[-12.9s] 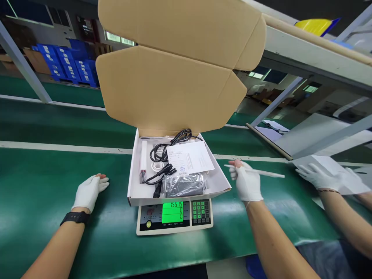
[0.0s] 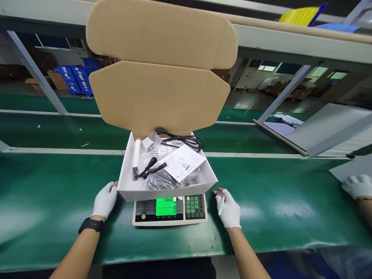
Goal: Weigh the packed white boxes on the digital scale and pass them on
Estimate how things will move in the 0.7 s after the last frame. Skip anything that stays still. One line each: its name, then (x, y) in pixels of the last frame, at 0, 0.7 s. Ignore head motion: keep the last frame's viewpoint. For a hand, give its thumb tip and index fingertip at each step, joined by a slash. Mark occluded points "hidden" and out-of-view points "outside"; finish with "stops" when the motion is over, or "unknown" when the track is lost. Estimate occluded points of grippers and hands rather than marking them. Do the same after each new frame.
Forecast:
white pen: (221, 204) (251, 144)
left hand: (117, 184)/(120, 187) (103, 166)/(108, 168)
right hand: (218, 191)/(216, 189) (219, 131)/(213, 138)

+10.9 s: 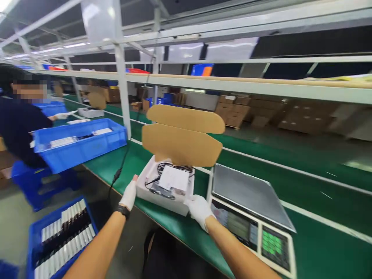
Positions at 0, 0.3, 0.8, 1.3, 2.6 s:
white cardboard box with open brown lid: (170, 174) (169, 182) (243, 177) (242, 181) (255, 190)
white pen: hidden hidden hidden (321, 274) (224, 151)
left hand: (137, 176)/(141, 176) (143, 189)/(146, 184) (218, 173)/(219, 171) (189, 188)/(186, 190) (214, 139)/(216, 147)
right hand: (184, 197)/(185, 201) (206, 216)/(207, 217) (312, 213)/(312, 220) (316, 254)/(310, 252) (221, 149)/(222, 151)

